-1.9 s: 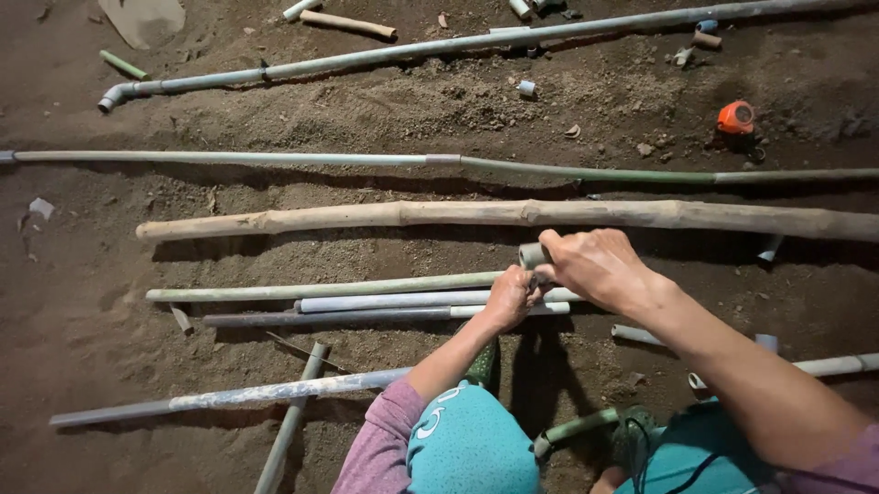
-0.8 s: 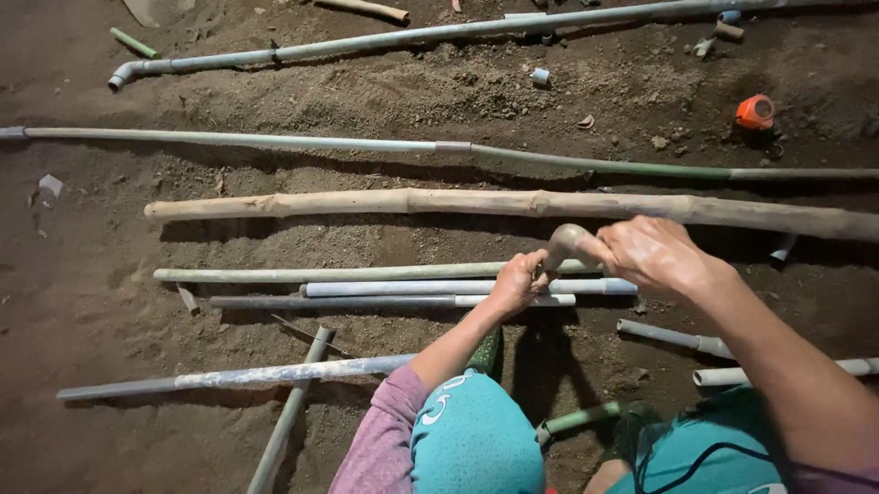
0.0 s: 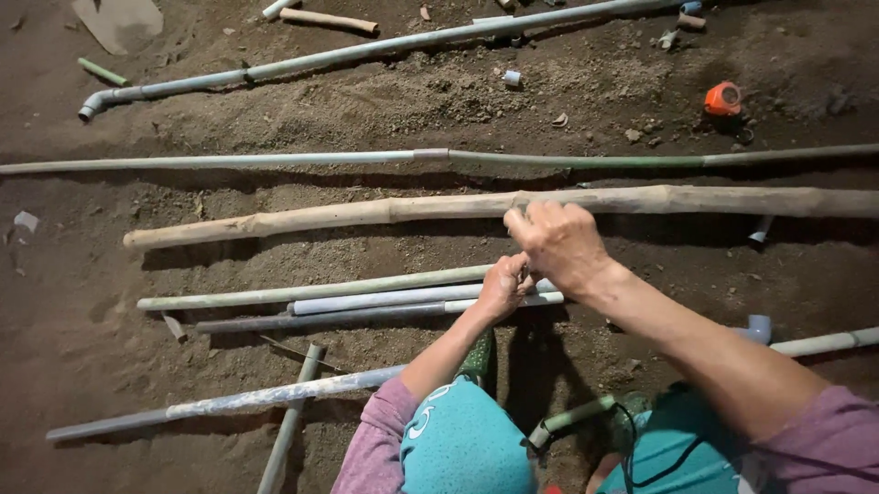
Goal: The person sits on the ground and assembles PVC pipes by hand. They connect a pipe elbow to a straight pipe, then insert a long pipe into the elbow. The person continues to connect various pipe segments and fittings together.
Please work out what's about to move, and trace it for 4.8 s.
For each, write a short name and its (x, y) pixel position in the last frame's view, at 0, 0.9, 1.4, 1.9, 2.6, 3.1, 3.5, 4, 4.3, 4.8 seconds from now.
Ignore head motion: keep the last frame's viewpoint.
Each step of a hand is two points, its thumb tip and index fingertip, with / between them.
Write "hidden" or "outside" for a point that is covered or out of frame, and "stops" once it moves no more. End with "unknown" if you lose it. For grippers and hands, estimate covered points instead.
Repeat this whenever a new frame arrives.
gray PVC pipe with elbow fitting: (523, 247) (540, 253) (533, 252) (540, 247) (530, 253) (540, 248) (541, 254) (542, 246) (539, 249) (538, 238)
right hand: (528, 231)/(526, 231) (563, 246)/(588, 260) (534, 277)/(562, 286) (546, 235)/(543, 223) (539, 288)/(544, 276) (549, 243)/(564, 230) (551, 277)/(569, 281) (545, 243)/(544, 223) (564, 246)/(583, 256) (541, 255)/(531, 236)

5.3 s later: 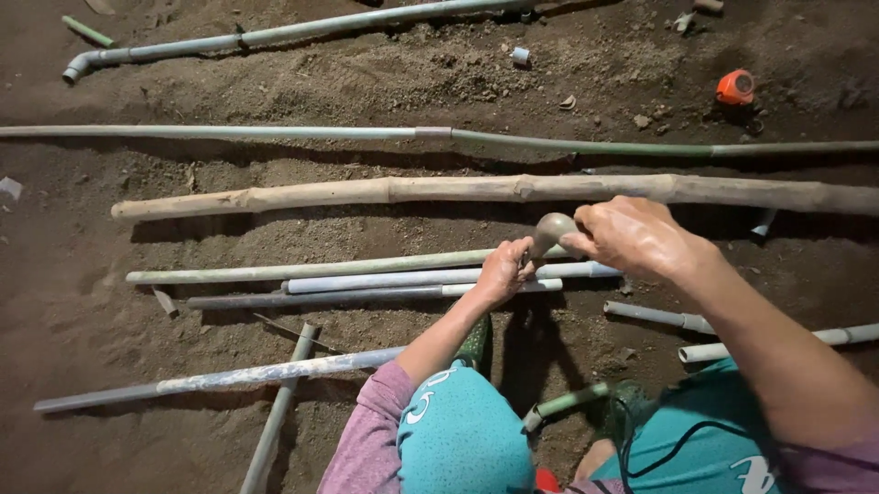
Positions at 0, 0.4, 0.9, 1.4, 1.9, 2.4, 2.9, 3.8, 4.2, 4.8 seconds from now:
right hand: (570, 234)/(589, 240) (566, 264)/(590, 253) (553, 258)/(578, 246) (516, 213)/(547, 203) (548, 191)/(550, 176) (577, 227)/(602, 249) (539, 239)/(536, 229) (545, 274)/(574, 279) (557, 229)/(541, 201) (551, 268)/(558, 263)

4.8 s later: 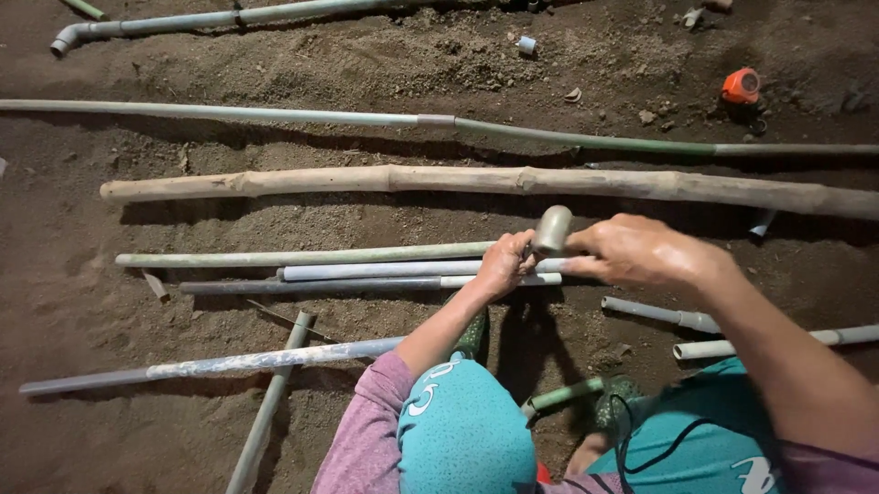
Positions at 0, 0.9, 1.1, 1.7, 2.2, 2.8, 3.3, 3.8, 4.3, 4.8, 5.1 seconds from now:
right hand: (558, 262)/(564, 258) (574, 246)/(592, 243) (552, 273)/(544, 250) (571, 223)/(590, 224) (549, 256)/(543, 250) (579, 233)/(600, 226) (566, 230)/(542, 229) (573, 222)/(588, 212) (558, 251)/(555, 248) (571, 225)/(591, 216) (569, 247)/(594, 251)

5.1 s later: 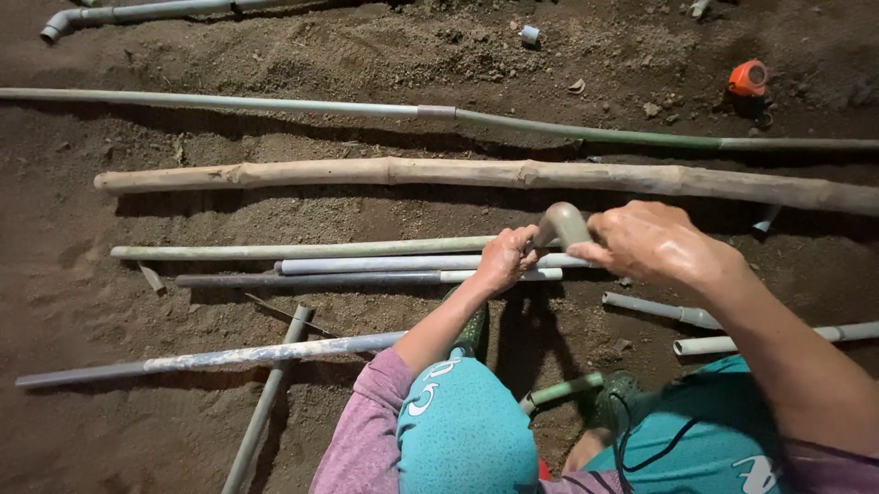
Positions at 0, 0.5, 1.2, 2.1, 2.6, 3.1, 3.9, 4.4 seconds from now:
right hand: (573, 243)/(598, 247) (563, 218)/(559, 198) (555, 255)/(540, 230) (550, 251)/(542, 238) (583, 220)/(591, 212) (556, 254)/(543, 238) (580, 239)/(600, 240) (566, 249)/(589, 250)

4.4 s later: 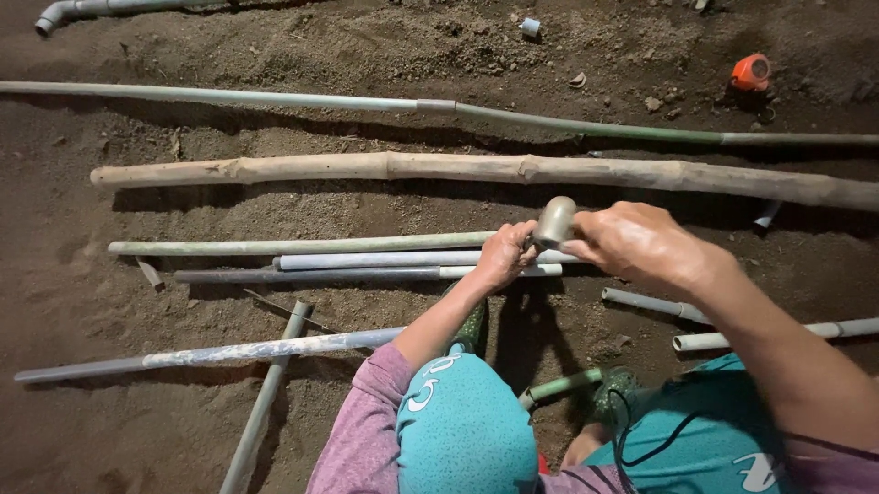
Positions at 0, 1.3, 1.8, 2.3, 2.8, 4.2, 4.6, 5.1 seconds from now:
right hand: (568, 245)/(591, 246) (581, 186)/(609, 198) (547, 232)/(547, 220) (569, 218)/(569, 187) (567, 224)/(605, 228) (561, 242)/(561, 228) (597, 203)/(586, 202) (592, 251)/(597, 233)

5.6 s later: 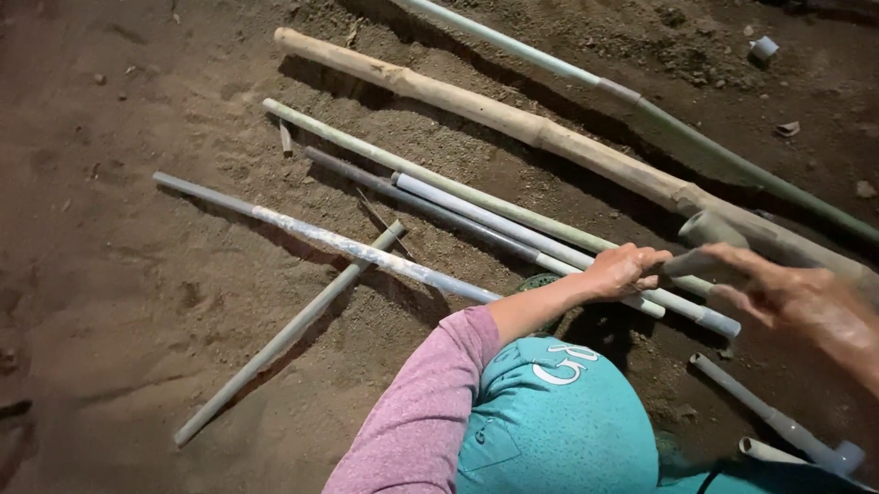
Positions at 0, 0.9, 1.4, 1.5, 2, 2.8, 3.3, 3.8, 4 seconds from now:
gray PVC pipe with elbow fitting: (688, 258) (692, 265) (699, 271) (705, 271) (698, 262) (679, 261) (673, 268) (667, 275) (663, 255)
left hand: (643, 282)/(657, 276) (634, 283)/(652, 280) (653, 285)/(668, 275) (648, 286)/(662, 281) (651, 280)/(673, 267) (662, 282)/(661, 277) (661, 281)/(658, 275) (640, 288)/(657, 278) (641, 285)/(644, 285)
right hand: (721, 300)/(703, 245) (732, 326)/(738, 307) (730, 284)/(723, 232) (738, 283)/(741, 240) (732, 265)/(766, 264) (696, 271)/(707, 248) (726, 283)/(704, 266) (724, 264)/(736, 262) (698, 246)/(717, 245)

